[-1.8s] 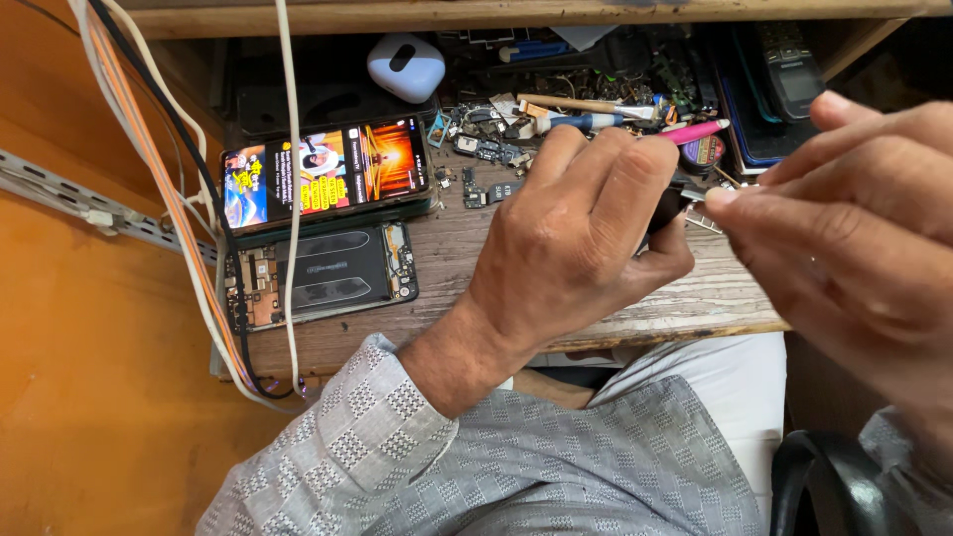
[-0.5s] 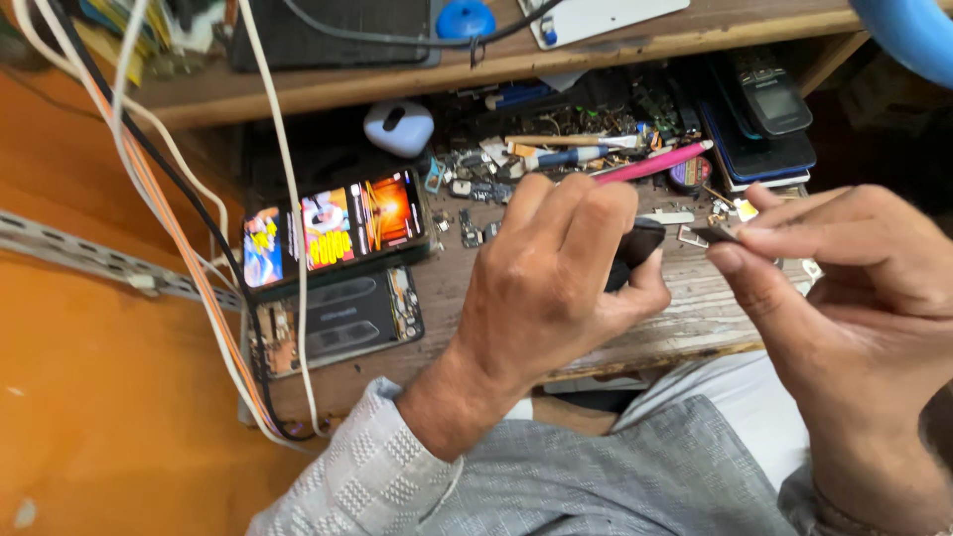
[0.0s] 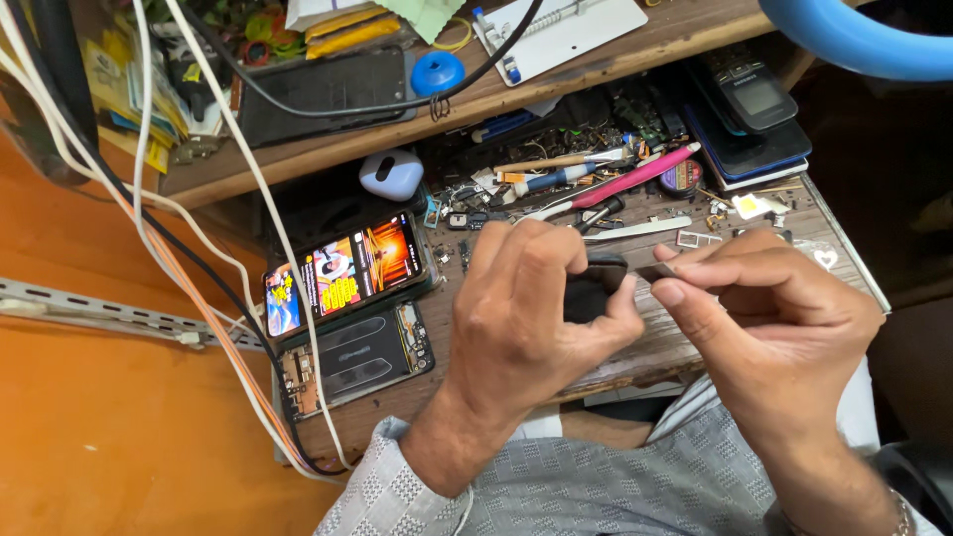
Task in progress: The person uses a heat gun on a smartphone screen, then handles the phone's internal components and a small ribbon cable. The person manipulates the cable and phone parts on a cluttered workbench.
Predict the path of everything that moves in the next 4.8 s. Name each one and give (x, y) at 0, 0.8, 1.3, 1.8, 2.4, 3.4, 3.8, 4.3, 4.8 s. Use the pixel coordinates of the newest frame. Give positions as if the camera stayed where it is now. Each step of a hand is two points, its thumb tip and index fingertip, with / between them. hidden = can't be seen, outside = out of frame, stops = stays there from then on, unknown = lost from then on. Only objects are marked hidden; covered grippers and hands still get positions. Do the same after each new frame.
black smartphone: (590, 292) (611, 305) (615, 304) (600, 307) (600, 311) stops
thin metal pry blade: (654, 272) (633, 318) (636, 322) (636, 329) (625, 335) (621, 342) (627, 338) (623, 342) (617, 348)
left hand: (625, 281)/(577, 254) (605, 300)/(572, 272) (628, 306)/(574, 276) (641, 293)/(576, 272) (635, 298)/(573, 276) (636, 303)/(574, 284) (637, 308)/(566, 285) (636, 308)/(570, 288) (635, 308)/(578, 290)
right hand: (663, 284)/(686, 270) (645, 333)/(666, 317) (642, 334)/(666, 316) (640, 341)/(659, 317) (641, 352)/(653, 330) (631, 357)/(647, 345) (639, 353)/(655, 340) (634, 358)/(649, 342) (625, 363)/(644, 352)

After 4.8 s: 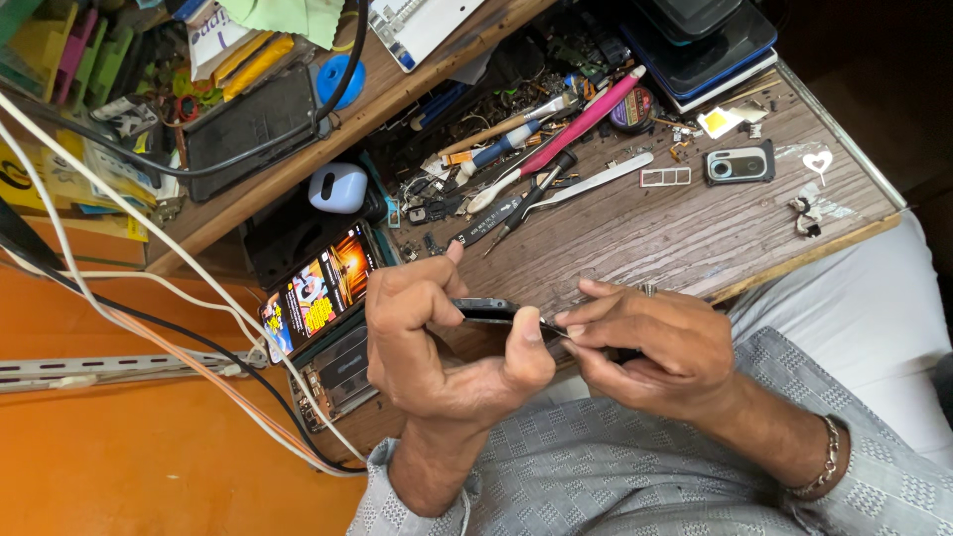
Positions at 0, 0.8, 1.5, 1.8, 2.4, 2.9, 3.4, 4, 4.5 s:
black smartphone: (485, 328) (483, 331) (472, 300) (473, 309) (475, 312) (469, 320) (481, 313) (490, 298) (485, 297)
thin metal pry blade: (555, 329) (553, 331) (547, 328) (555, 330) (561, 330) (563, 291) (535, 282) (536, 287) (525, 287)
left hand: (526, 306)/(452, 307) (526, 307)/(445, 311) (510, 266)/(441, 280) (512, 278)/(439, 283) (510, 285)/(436, 291) (512, 286)/(437, 292) (480, 297)/(435, 281) (474, 293)/(434, 279) (463, 292)/(431, 282)
right hand: (570, 341)/(580, 330) (570, 345)/(587, 331) (571, 333)/(584, 321) (574, 340)/(578, 327) (586, 344)/(588, 332) (574, 313)/(592, 278) (538, 296)/(556, 277) (527, 302)/(554, 294) (515, 320)/(542, 306)

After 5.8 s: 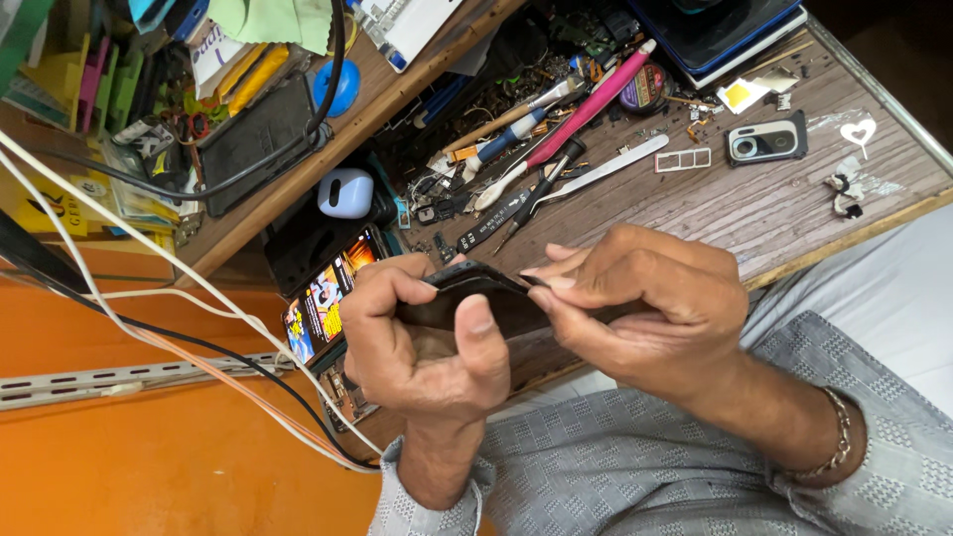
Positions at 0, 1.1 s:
black smartphone: (476, 305) (575, 483)
thin metal pry blade: (533, 281) (623, 404)
left hand: (467, 297)/(414, 284) (522, 414)/(508, 413)
right hand: (536, 297)/(565, 290) (649, 411)/(657, 404)

